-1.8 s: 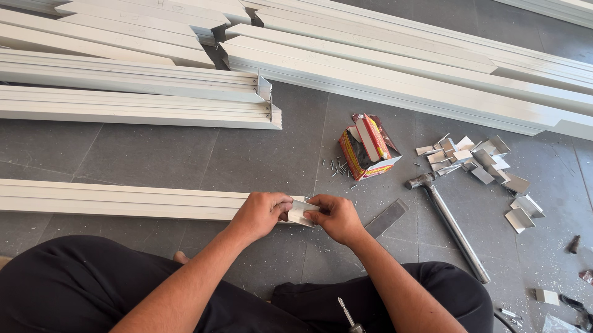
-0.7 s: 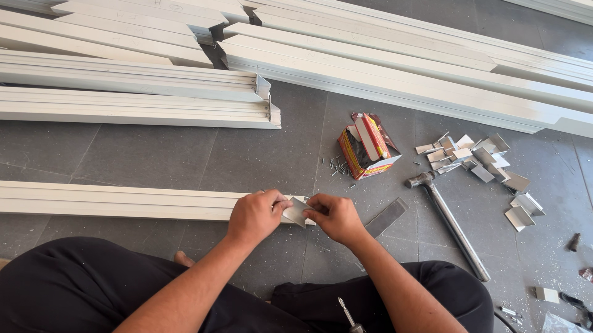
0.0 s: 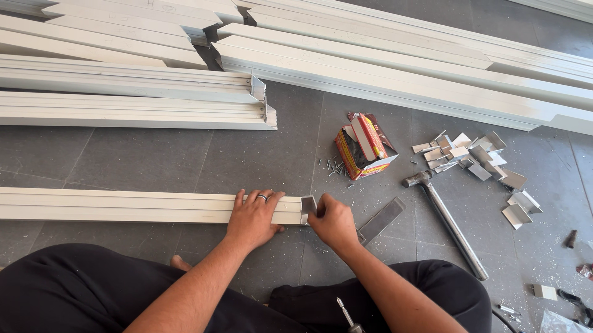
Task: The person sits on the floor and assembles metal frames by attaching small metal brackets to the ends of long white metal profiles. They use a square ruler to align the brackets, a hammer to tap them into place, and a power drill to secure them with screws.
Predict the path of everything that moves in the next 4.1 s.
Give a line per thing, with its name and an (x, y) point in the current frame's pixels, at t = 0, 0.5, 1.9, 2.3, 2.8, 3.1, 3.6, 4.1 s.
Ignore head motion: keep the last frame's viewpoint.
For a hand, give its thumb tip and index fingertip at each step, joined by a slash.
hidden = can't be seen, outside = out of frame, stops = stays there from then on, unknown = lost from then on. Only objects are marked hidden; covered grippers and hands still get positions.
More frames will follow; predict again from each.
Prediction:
small metal angle bracket: hidden hidden (451, 159) (446, 162) (316, 208) (319, 208) (312, 211) (312, 214)
left hand: (282, 230)/(280, 192) (296, 236)/(294, 192) (309, 225)/(301, 193) stops
right hand: (311, 214)/(322, 212) (314, 214)/(321, 216) (430, 182)/(441, 159) (448, 163)/(457, 162) (325, 203)/(322, 196) (327, 208)/(325, 199) (314, 214)/(311, 204) (352, 227)/(390, 211)

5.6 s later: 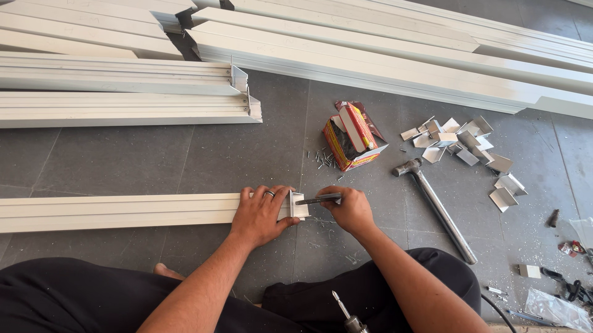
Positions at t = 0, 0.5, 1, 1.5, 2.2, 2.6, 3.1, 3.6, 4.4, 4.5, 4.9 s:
left hand: (299, 223)/(287, 188) (298, 224)/(288, 188) (298, 224)/(289, 189) (298, 224)/(289, 189) (295, 223)/(287, 190) (297, 223)/(287, 189) (296, 224)/(287, 191) (298, 223)/(287, 190) (291, 231)/(288, 187) (290, 231)/(290, 187) (286, 230)/(291, 189)
right hand: (323, 205)/(320, 196) (315, 210)/(314, 202) (315, 210)/(316, 202) (312, 215)/(317, 208) (310, 219)/(316, 207) (317, 212)/(315, 204) (312, 214)/(309, 204) (312, 214)/(307, 205) (329, 227)/(335, 213) (321, 234)/(318, 216) (300, 240)/(298, 206)

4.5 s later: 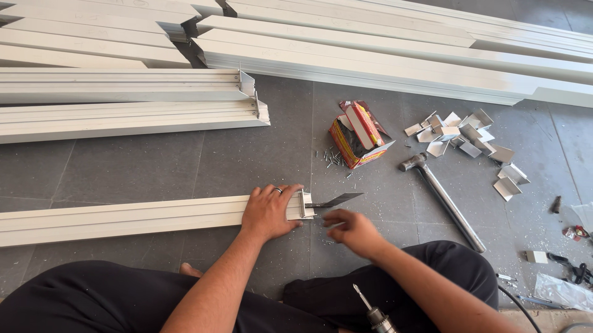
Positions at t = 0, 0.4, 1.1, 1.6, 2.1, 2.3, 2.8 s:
small screw: hidden hidden hidden hidden hidden (370, 201) (343, 244)
left hand: (301, 231)/(298, 187) (297, 230)/(300, 190) (296, 230)/(299, 191) (296, 231)/(293, 184) (296, 232)/(292, 184) (312, 227)/(302, 199) (347, 252)/(342, 245)
right hand: (331, 232)/(328, 214) (312, 238)/(308, 206) (316, 238)/(303, 212) (377, 199)/(368, 188) (371, 193)/(367, 185) (372, 201)/(370, 197) (350, 239)/(346, 239)

